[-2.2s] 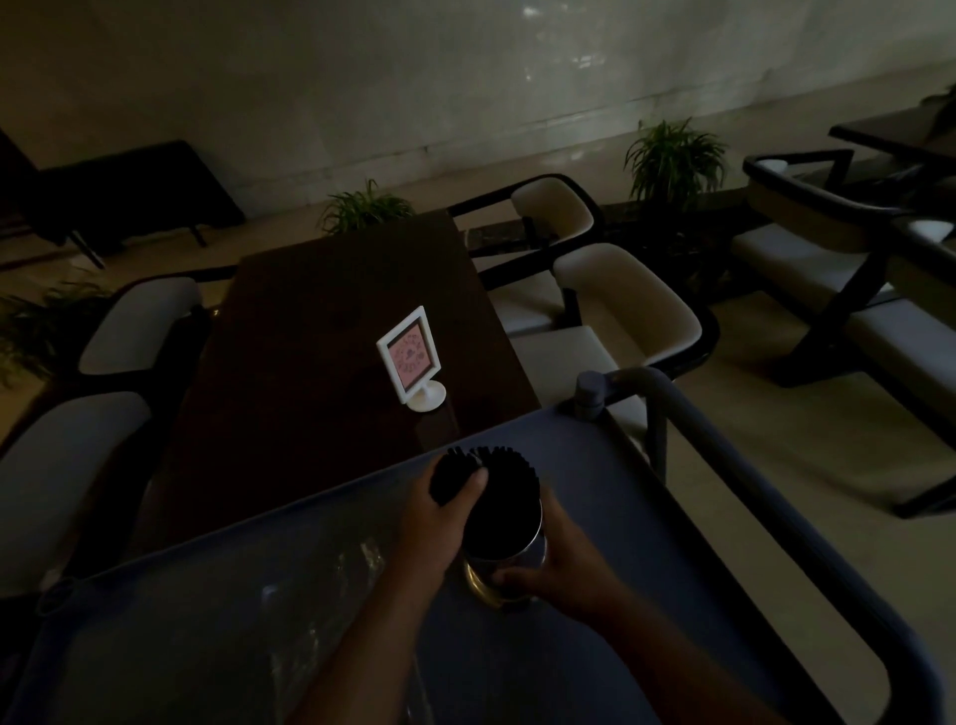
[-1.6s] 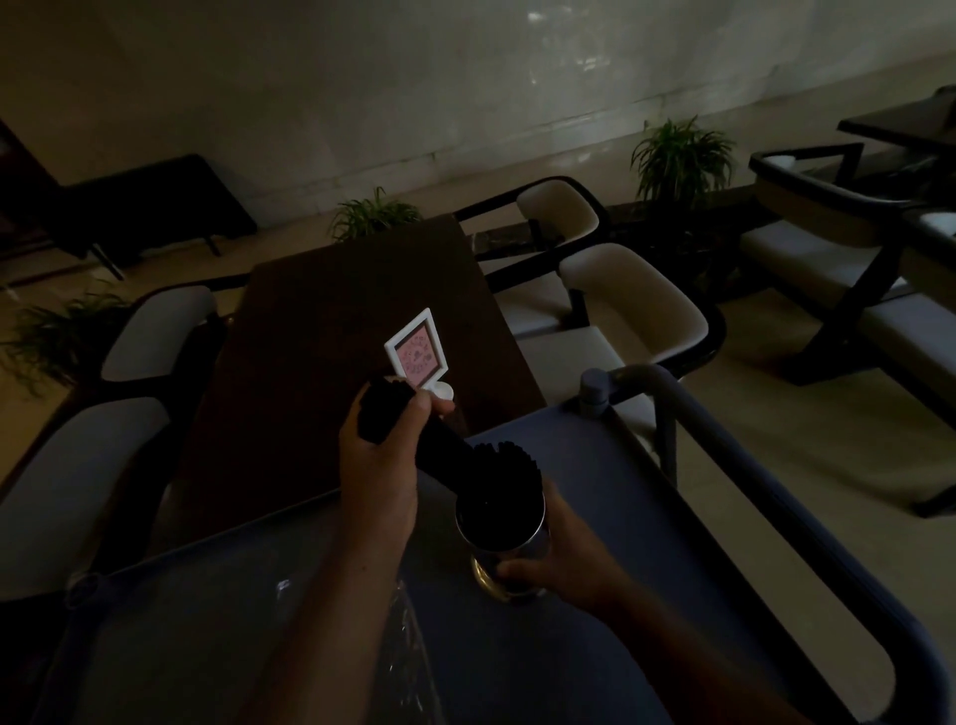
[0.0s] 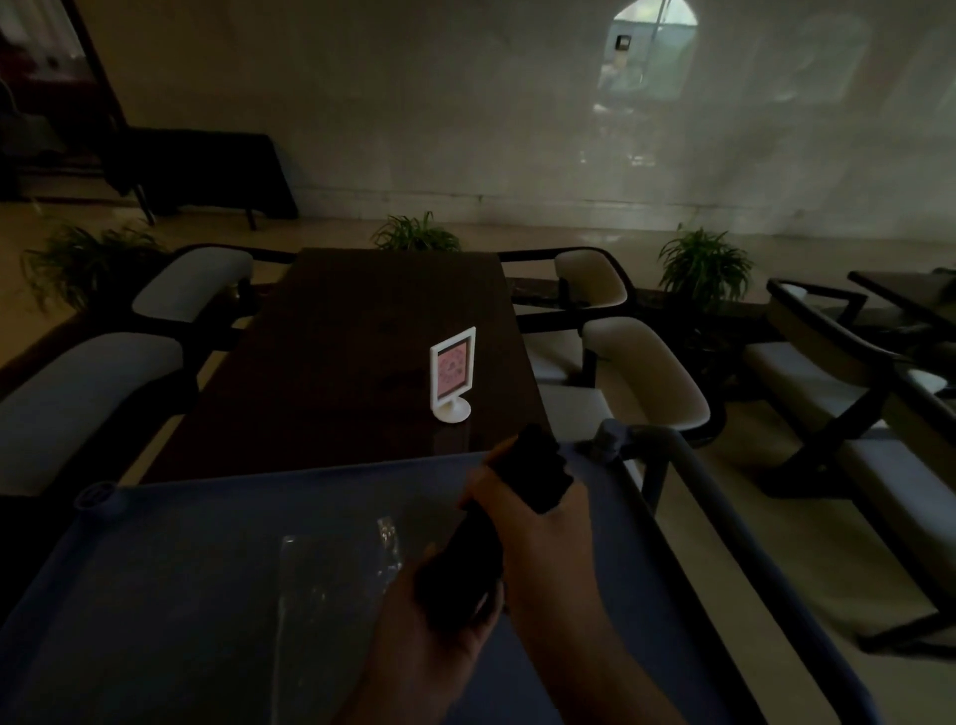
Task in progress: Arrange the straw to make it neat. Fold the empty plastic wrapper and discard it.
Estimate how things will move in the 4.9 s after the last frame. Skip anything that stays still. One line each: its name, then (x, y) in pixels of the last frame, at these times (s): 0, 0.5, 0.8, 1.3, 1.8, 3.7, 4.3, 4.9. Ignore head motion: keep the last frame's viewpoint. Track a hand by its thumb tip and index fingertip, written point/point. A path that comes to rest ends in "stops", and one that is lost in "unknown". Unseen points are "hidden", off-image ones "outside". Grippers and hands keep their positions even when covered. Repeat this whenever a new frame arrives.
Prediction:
bundle of black straws: (487, 531) (497, 584) (513, 573) (603, 465) (572, 476) hidden hidden hidden
right hand: (468, 481)/(479, 470) (465, 523)/(480, 524) (495, 524)/(506, 525) (609, 428)/(610, 431) (558, 448)/(566, 441) (568, 491)/(577, 464) (506, 570)/(530, 498) (536, 598)/(550, 552)

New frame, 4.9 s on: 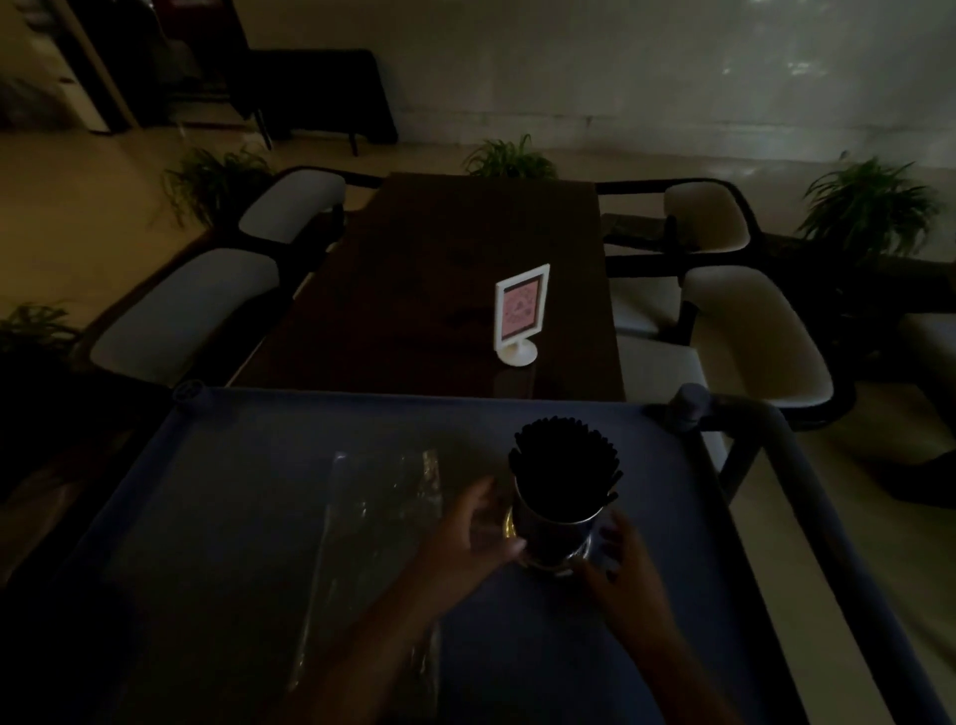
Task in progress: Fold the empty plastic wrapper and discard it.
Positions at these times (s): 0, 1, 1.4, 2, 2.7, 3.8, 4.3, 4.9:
clear plastic wrapper: (373, 568) (367, 580) (340, 561) (307, 578) (358, 518) (353, 602) (363, 578) (347, 590)
left hand: (523, 546)/(502, 487) (331, 581)/(317, 580) (301, 560)/(296, 567) (249, 543)/(274, 550) (281, 544)/(303, 515) (304, 530)/(280, 482) (301, 541)/(314, 535) (281, 544)/(288, 555)
right hand: (568, 562)/(592, 518) (429, 574)/(436, 573) (416, 573)/(413, 584) (407, 524)/(405, 546) (463, 530)/(439, 501) (436, 553)/(422, 545) (453, 537)/(433, 529) (464, 525)/(438, 548)

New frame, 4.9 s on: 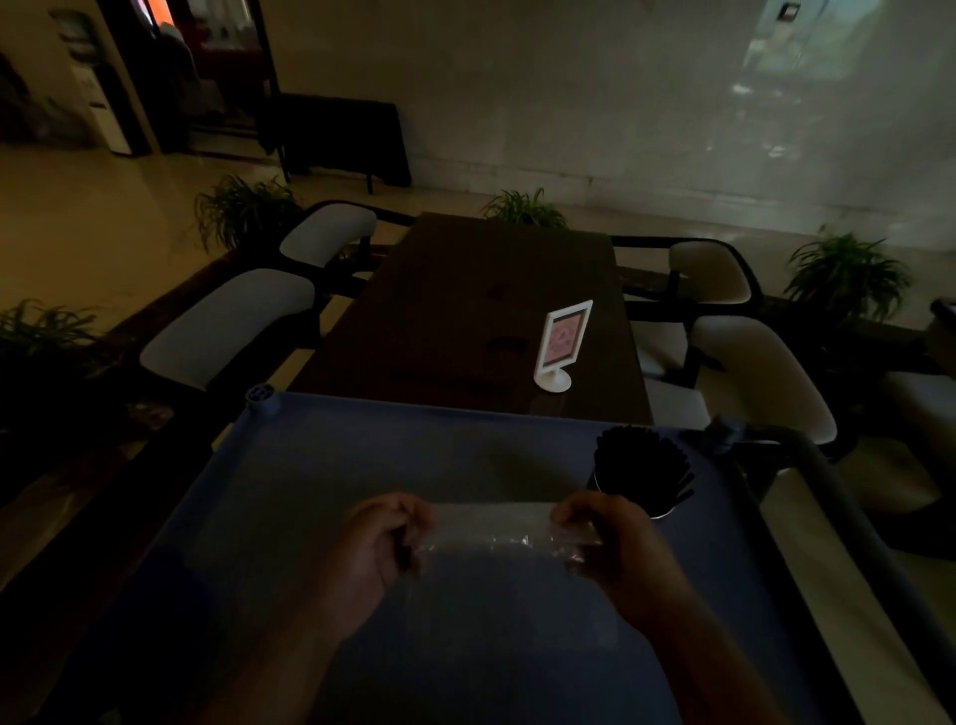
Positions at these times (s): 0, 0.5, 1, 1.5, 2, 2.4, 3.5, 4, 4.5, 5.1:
clear plastic wrapper: (496, 546) (496, 552) (477, 531) (494, 521) (498, 525) (505, 522) (489, 545) (479, 549) (476, 544) (469, 479)
left hand: (406, 516)/(428, 521) (446, 562)/(453, 555) (482, 530)/(480, 505) (500, 514)/(496, 485) (467, 504)/(480, 511) (467, 510)/(474, 482) (451, 512)/(455, 509) (428, 519)/(433, 506) (424, 525)/(415, 488) (444, 527)/(437, 515)
right hand: (578, 503)/(557, 521) (547, 530)/(535, 493) (598, 433)/(522, 450) (494, 518)/(487, 510) (513, 517)/(504, 522) (523, 512)/(507, 498) (557, 533)/(573, 526) (557, 520)/(549, 480) (559, 517)/(571, 520) (448, 535)/(441, 515)

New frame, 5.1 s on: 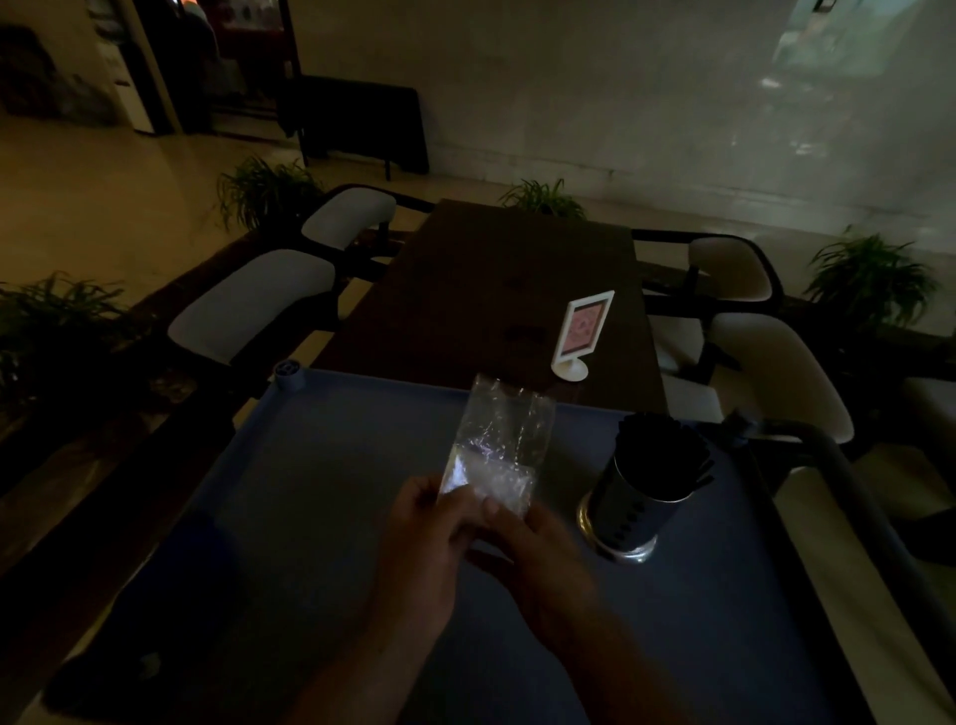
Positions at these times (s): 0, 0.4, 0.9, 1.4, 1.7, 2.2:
clear plastic wrapper: (497, 453) (449, 498) outside outside outside outside
left hand: (472, 497)/(465, 486) (445, 544)/(437, 511) outside outside outside outside
right hand: (478, 503)/(469, 486) (476, 511)/(464, 510) (306, 715)/outside outside outside outside

